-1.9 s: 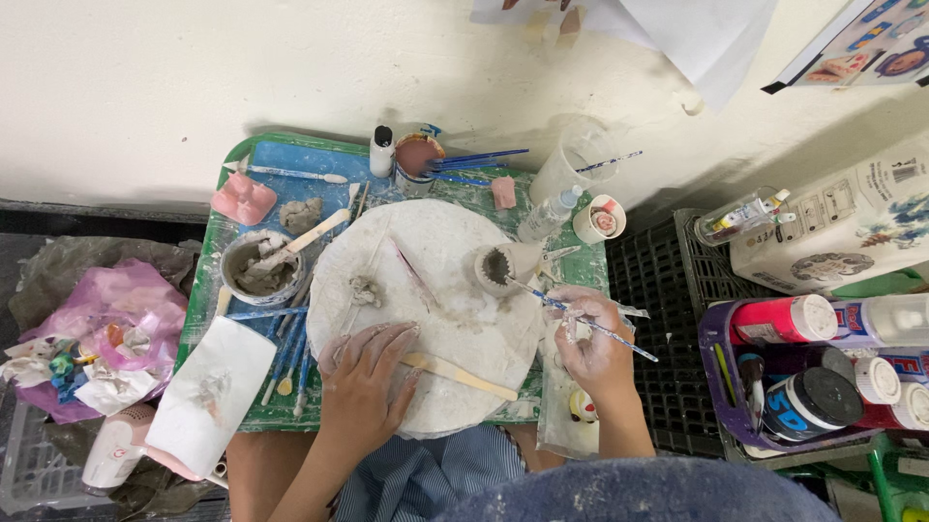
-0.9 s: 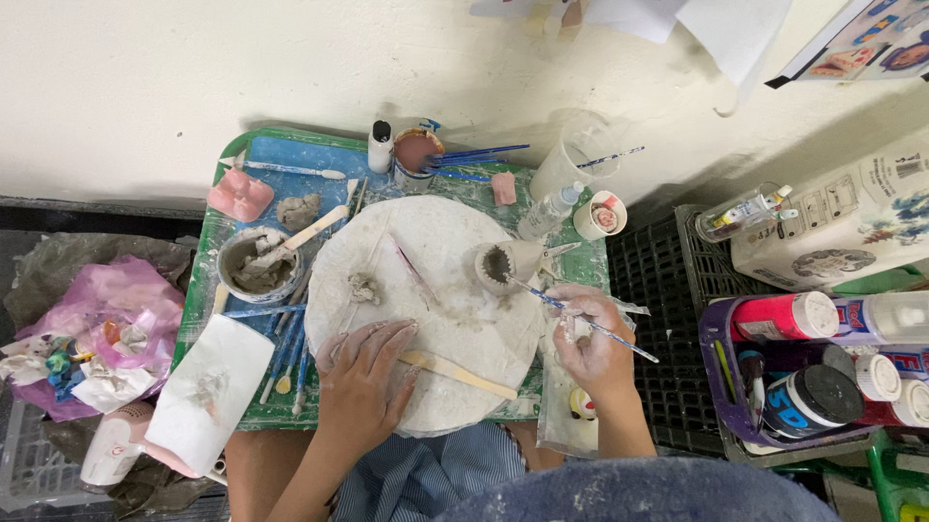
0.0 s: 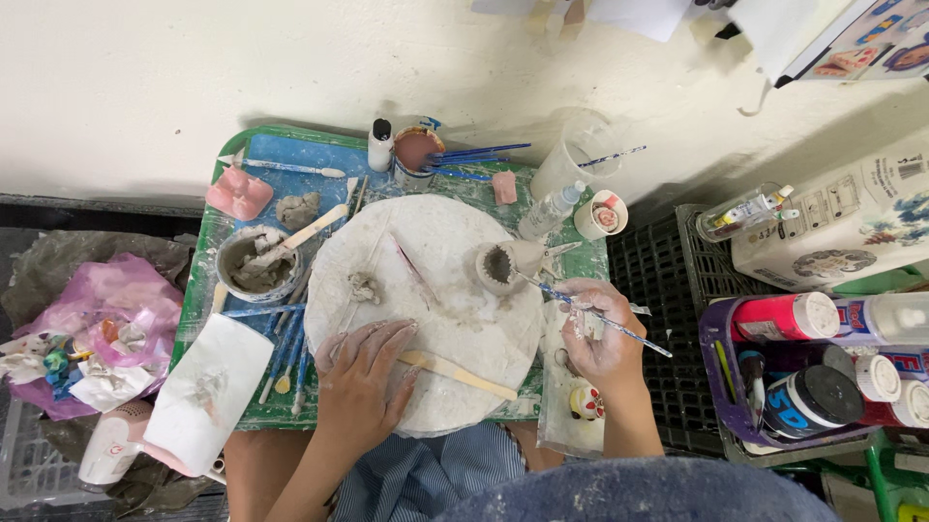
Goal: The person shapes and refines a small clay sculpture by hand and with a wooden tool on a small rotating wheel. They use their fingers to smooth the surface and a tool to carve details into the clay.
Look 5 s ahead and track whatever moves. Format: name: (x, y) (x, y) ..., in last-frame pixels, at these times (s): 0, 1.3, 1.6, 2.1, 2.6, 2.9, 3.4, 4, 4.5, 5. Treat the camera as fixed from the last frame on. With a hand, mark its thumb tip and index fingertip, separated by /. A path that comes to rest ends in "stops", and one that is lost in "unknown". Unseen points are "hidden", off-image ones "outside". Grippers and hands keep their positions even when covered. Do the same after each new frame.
thin blue paintbrush: (595, 315) (615, 326) (603, 322) (596, 325) (613, 328) (593, 329) (605, 336) (583, 332) stops
right hand: (567, 310)/(584, 295) (583, 316)/(598, 304) (573, 314)/(588, 301) (567, 320)/(584, 307) (583, 322)/(599, 308) (567, 325)/(581, 312) (572, 327)/(587, 316) (559, 328)/(570, 316) (555, 328)/(566, 315) (561, 333)/(570, 319)

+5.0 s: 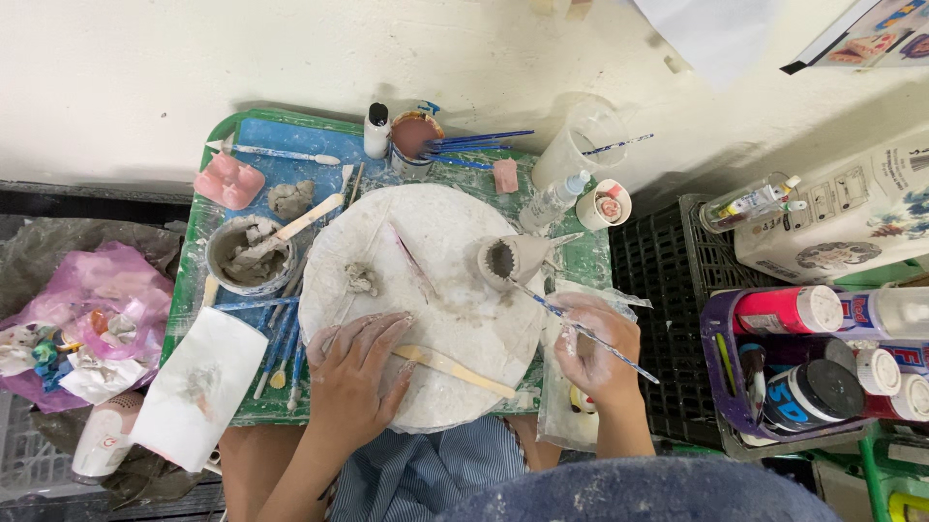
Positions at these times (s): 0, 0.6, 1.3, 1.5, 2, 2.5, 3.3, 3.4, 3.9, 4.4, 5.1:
thin blue paintbrush: hidden (620, 323) (628, 324) hidden hidden hidden (630, 335) hidden (618, 434) outside outside
right hand: (563, 328)/(573, 314) (580, 316)/(594, 303) (585, 317)/(599, 306) (574, 317)/(587, 305) (564, 316)/(579, 300) (568, 324)/(586, 306) (601, 325)/(616, 313) (585, 331)/(596, 320) (583, 392)/(591, 386) (608, 418)/(607, 411) (538, 376)/(533, 368)

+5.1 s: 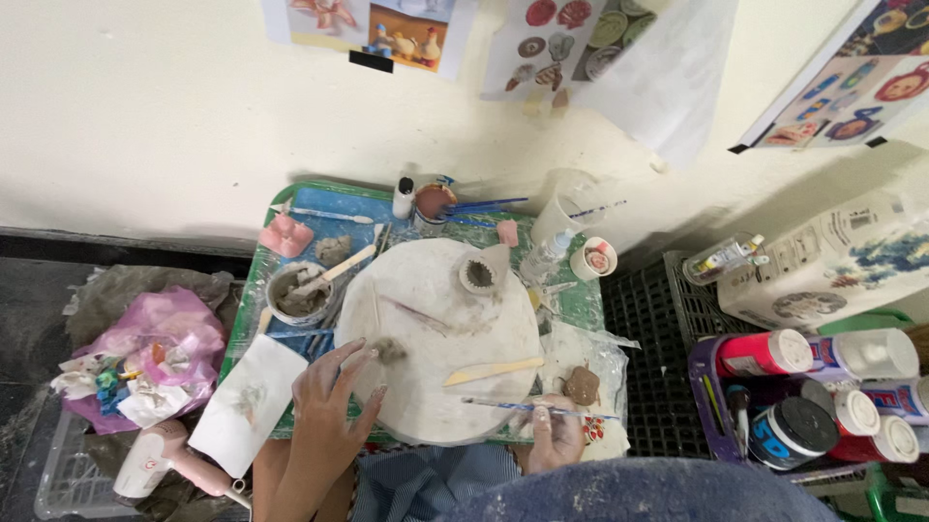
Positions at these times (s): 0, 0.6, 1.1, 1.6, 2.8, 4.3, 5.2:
thin blue paintbrush: (540, 409) (430, 370) (430, 370) (430, 370) (452, 374) (386, 301) (662, 185)
small gray clay lump: (389, 349) (389, 349) (391, 417) (437, 409) (518, 374) (507, 371) (699, 203)
left hand: (381, 393)/(367, 354) (417, 424)/(410, 384) (396, 415)/(393, 387) (397, 390)/(385, 359) (418, 386)/(411, 376) (378, 319)/(369, 293) (418, 349)/(406, 330)
right hand: (542, 406)/(538, 400) (482, 343)/(492, 332) (435, 399)/(447, 370) (463, 363)/(466, 357) (516, 343)/(506, 341) (502, 350)/(495, 344) (690, 180)/(669, 180)

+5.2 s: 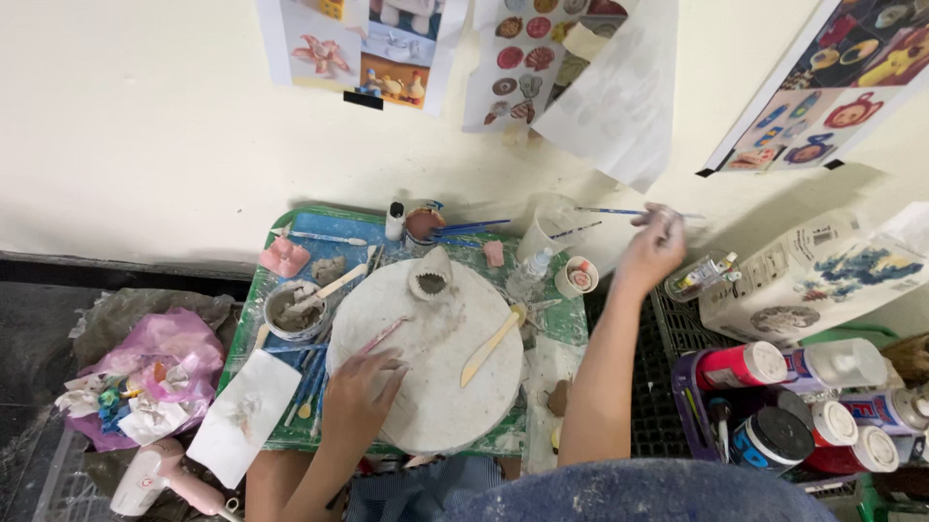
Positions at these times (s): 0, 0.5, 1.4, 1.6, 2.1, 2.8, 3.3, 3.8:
thin blue paintbrush: (636, 212) (544, 219) stops
wooden modeling knife: (491, 347) (491, 347) (476, 318) (476, 329) (490, 377) (438, 444) stops
small gray clay lump: (658, 229) (530, 342) (502, 329) (486, 367) (424, 386) stops
left hand: (403, 368)/(392, 350) (372, 349)/(363, 319) (368, 348)/(355, 315) (373, 323)/(361, 287) (400, 366)/(393, 332) (397, 409)/(401, 372) (376, 387)/(388, 358) (376, 389)/(390, 361)
right hand: (661, 207)/(642, 207) (524, 323)/(522, 312) (496, 328)/(502, 312) (474, 364)/(477, 341) (493, 391)/(491, 363) (534, 425)/(532, 412) (500, 422)/(528, 387) (502, 435)/(516, 401)

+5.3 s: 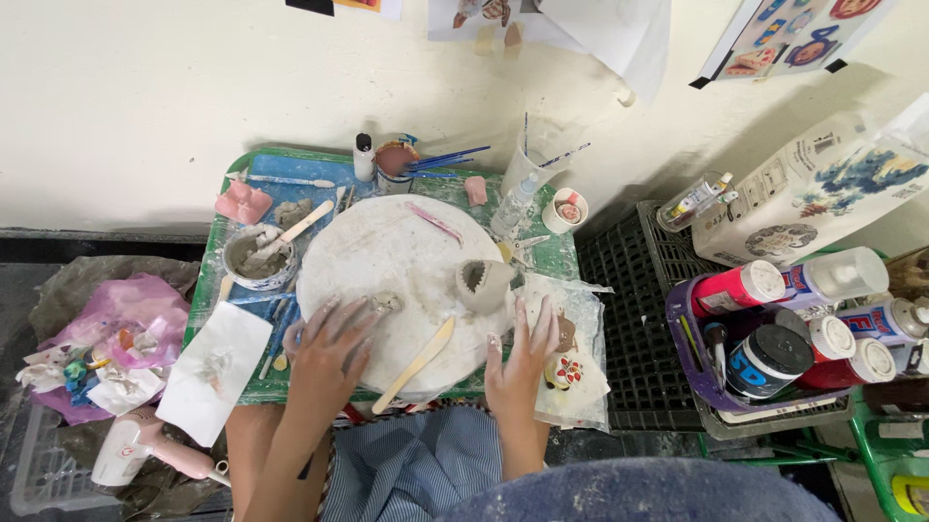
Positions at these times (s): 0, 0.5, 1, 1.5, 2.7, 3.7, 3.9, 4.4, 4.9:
wooden modeling knife: (414, 365) (414, 365) (414, 365) (414, 365) (414, 365) (547, 247) (536, 226) (486, 283) (477, 278)
small gray clay lump: (386, 303) (386, 303) (386, 303) (391, 314) (387, 334) stops
left hand: (367, 348)/(372, 316) (380, 358)/(377, 321) (382, 358)/(378, 323) (419, 330)/(418, 297) (409, 336)/(380, 296) (414, 350)/(375, 299) (417, 350)/(379, 299) (418, 355)/(381, 305) (419, 357)/(382, 307)
right hand: (491, 336)/(520, 298) (484, 316)/(499, 274) (491, 328)/(496, 297) (448, 345)/(453, 318) (406, 327)/(413, 306) (535, 277)/(552, 262) (527, 258)/(538, 246) (487, 308)/(496, 304) (479, 309)/(487, 305)

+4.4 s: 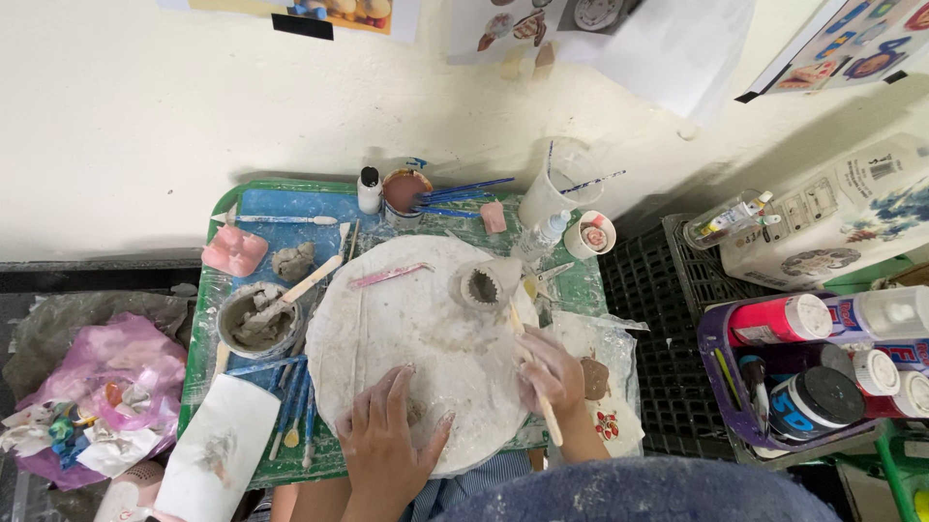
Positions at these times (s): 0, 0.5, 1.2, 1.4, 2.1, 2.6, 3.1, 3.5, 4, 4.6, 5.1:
wooden modeling knife: (534, 374) (524, 370) (527, 375) (521, 371) (525, 369) (524, 373) (595, 320) (554, 289) (559, 292) (600, 336) (441, 405)
small gray clay lump: (412, 410) (412, 410) (412, 410) (412, 410) (412, 410) (412, 410) (412, 410) (412, 410) (412, 410) (412, 410) (384, 403)
left hand: (445, 419)/(402, 369) (446, 421)/(404, 371) (447, 422)/(404, 372) (447, 421)/(404, 371) (446, 422)/(403, 372) (446, 420)/(405, 370) (446, 422)/(404, 370) (446, 421)/(403, 371) (446, 421)/(403, 371) (433, 415)/(398, 365) (409, 397)/(389, 358)
right hand: (515, 360)/(528, 361) (507, 361)/(519, 364) (508, 360)/(519, 369) (507, 359)/(513, 363) (509, 360)/(518, 362) (508, 367)/(518, 368) (550, 323)/(575, 303) (506, 304)/(547, 259) (515, 312)/(550, 263) (553, 330)/(569, 315) (447, 415)/(451, 397)

